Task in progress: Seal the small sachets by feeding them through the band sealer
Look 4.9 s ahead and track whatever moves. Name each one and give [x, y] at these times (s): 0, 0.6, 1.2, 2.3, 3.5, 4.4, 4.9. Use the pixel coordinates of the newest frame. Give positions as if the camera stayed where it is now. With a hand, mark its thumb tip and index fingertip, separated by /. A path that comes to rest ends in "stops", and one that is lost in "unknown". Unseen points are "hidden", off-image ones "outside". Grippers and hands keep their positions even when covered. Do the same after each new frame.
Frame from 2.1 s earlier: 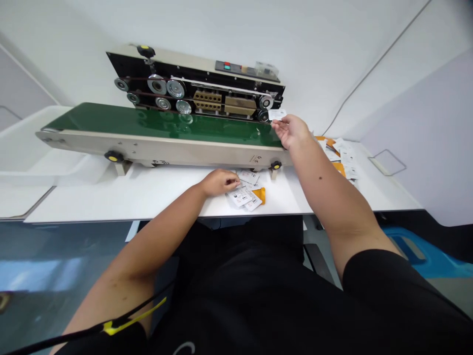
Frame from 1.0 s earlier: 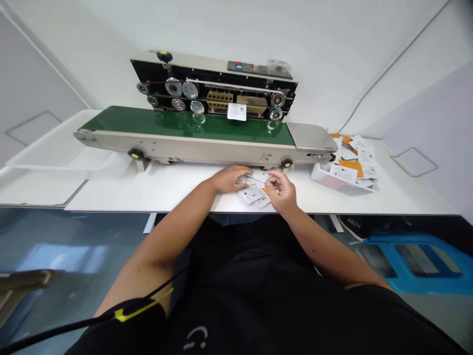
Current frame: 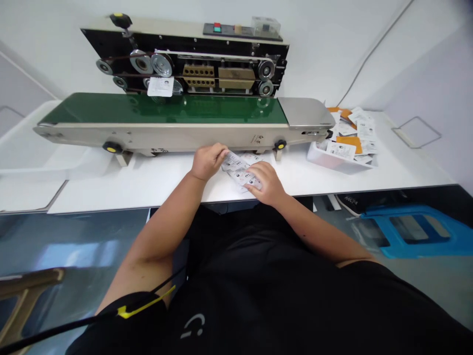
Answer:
small white sachet: [236, 164] [246, 161] [246, 161] [245, 160] [245, 161] [249, 161] [241, 171]
left hand: [227, 152]/[227, 153] [240, 163]/[239, 159] [240, 164]/[241, 159] [236, 157]/[240, 155] [237, 162]/[242, 157] [239, 162]/[242, 157] [242, 162]/[240, 162]
right hand: [243, 187]/[242, 172] [256, 163]/[254, 160] [258, 162]/[253, 162] [259, 160]/[254, 163] [255, 166]/[251, 167] [260, 159]/[258, 162] [254, 166]/[252, 170]

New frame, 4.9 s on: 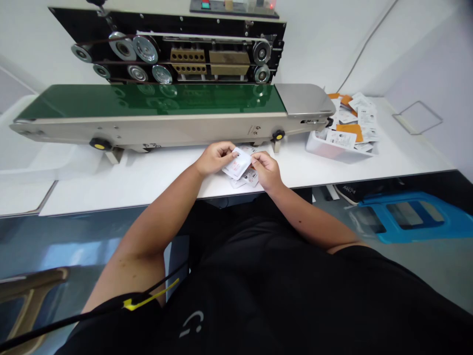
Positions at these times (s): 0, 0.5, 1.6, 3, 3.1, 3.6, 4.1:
small white sachet: [238, 164] [243, 173] [262, 67] [178, 78] stops
small white sachet: hidden hidden hidden hidden hidden [218, 166] [218, 177]
left hand: [239, 155]/[237, 155] [241, 159]/[236, 161] [236, 146]/[235, 152] [238, 161]/[240, 147] [237, 162]/[238, 149] [218, 177]/[221, 158] [214, 185]/[220, 174]
right hand: [251, 158]/[250, 163] [255, 157]/[253, 163] [270, 80]/[270, 73] [244, 188]/[236, 176] [247, 185]/[238, 175] [245, 184]/[236, 174] [232, 180]/[226, 175]

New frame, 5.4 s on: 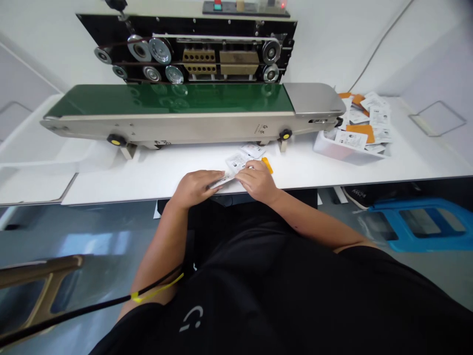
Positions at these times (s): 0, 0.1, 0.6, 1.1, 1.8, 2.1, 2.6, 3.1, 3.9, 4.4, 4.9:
small white sachet: [223, 180] [223, 179] [217, 180] [213, 174] [250, 114] [288, 72] [261, 72] [231, 71] stops
small white sachet: hidden hidden hidden hidden hidden hidden hidden hidden [234, 171] [237, 167] [232, 161]
left hand: [220, 186]/[226, 175] [220, 185]/[224, 174] [216, 183]/[224, 173] [212, 177]/[218, 176] [211, 176]/[205, 149] [207, 173]/[206, 153] [208, 173]/[212, 163] [218, 179]/[218, 167] [236, 180]/[232, 161] [224, 173]/[232, 166] [229, 181]/[233, 176]
right hand: [239, 176]/[235, 181] [240, 176]/[235, 180] [232, 176]/[231, 179] [233, 172]/[230, 176] [257, 118]/[258, 110] [293, 74]/[300, 70] [268, 76]/[271, 74] [251, 164]/[247, 156] [251, 179]/[242, 172] [252, 178]/[244, 164] [238, 158]/[242, 161]

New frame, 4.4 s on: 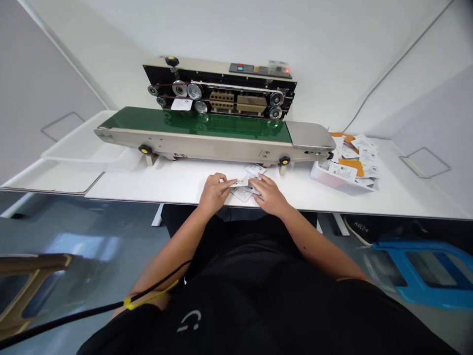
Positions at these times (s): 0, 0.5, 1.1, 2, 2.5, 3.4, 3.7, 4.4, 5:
small white sachet: [241, 183] [237, 178] [288, 114] [235, 192] stops
left hand: [229, 187]/[237, 182] [232, 195]/[236, 190] [234, 194]/[238, 188] [226, 183]/[225, 188] [224, 185]/[226, 190] [223, 185]/[225, 188] [222, 185]/[226, 189] [222, 185]/[226, 190] [224, 184]/[223, 187]
right hand: [253, 195]/[247, 182] [243, 175]/[246, 178] [289, 114]/[293, 115] [239, 189]/[236, 190] stops

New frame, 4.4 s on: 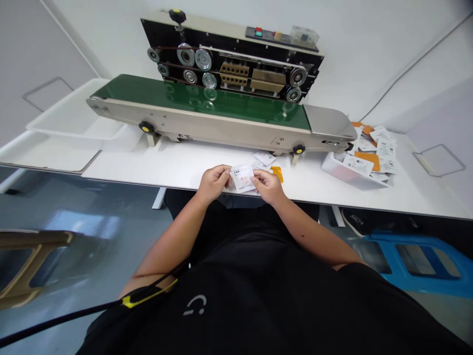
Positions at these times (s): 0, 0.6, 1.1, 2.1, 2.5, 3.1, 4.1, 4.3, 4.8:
small white sachet: [242, 177] [242, 178] [242, 183] [245, 180] [244, 178] [238, 188] [291, 87] [281, 85] [242, 72]
left hand: [230, 170]/[234, 177] [232, 170]/[230, 173] [236, 176]/[232, 179] [233, 177]/[228, 183] [232, 180]/[228, 187] [229, 182]/[230, 185] [231, 183]/[234, 179] [232, 182]/[234, 180] [238, 183]/[239, 178]
right hand: [250, 178]/[247, 177] [249, 180]/[246, 179] [250, 180]/[250, 185] [248, 181]/[251, 187] [281, 127]/[283, 136] [240, 188]/[234, 200] [303, 104]/[305, 98] [295, 101]/[296, 96] [283, 106]/[283, 107]

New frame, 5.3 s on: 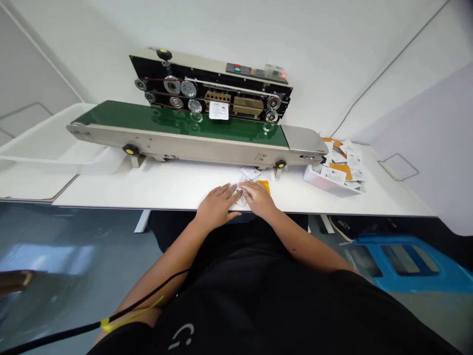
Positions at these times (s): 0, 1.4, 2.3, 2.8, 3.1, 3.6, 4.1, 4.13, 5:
small white sachet: [239, 199] [231, 194] [239, 211] [237, 213] [240, 199] [237, 200] [294, 111] [296, 111] [252, 113]
left hand: [239, 213]/[242, 193] [225, 193]/[221, 191] [232, 205]/[229, 207] [230, 201]/[227, 208] [226, 192]/[227, 198] [228, 196]/[221, 200] [222, 192]/[218, 197] [222, 192]/[218, 197] [226, 196]/[221, 201]
right hand: [244, 193]/[236, 186] [245, 199]/[239, 187] [244, 208]/[237, 204] [242, 211]/[237, 206] [245, 198]/[245, 196] [241, 202]/[244, 201] [296, 118]/[298, 122] [297, 116]/[300, 119] [251, 186]/[249, 175]

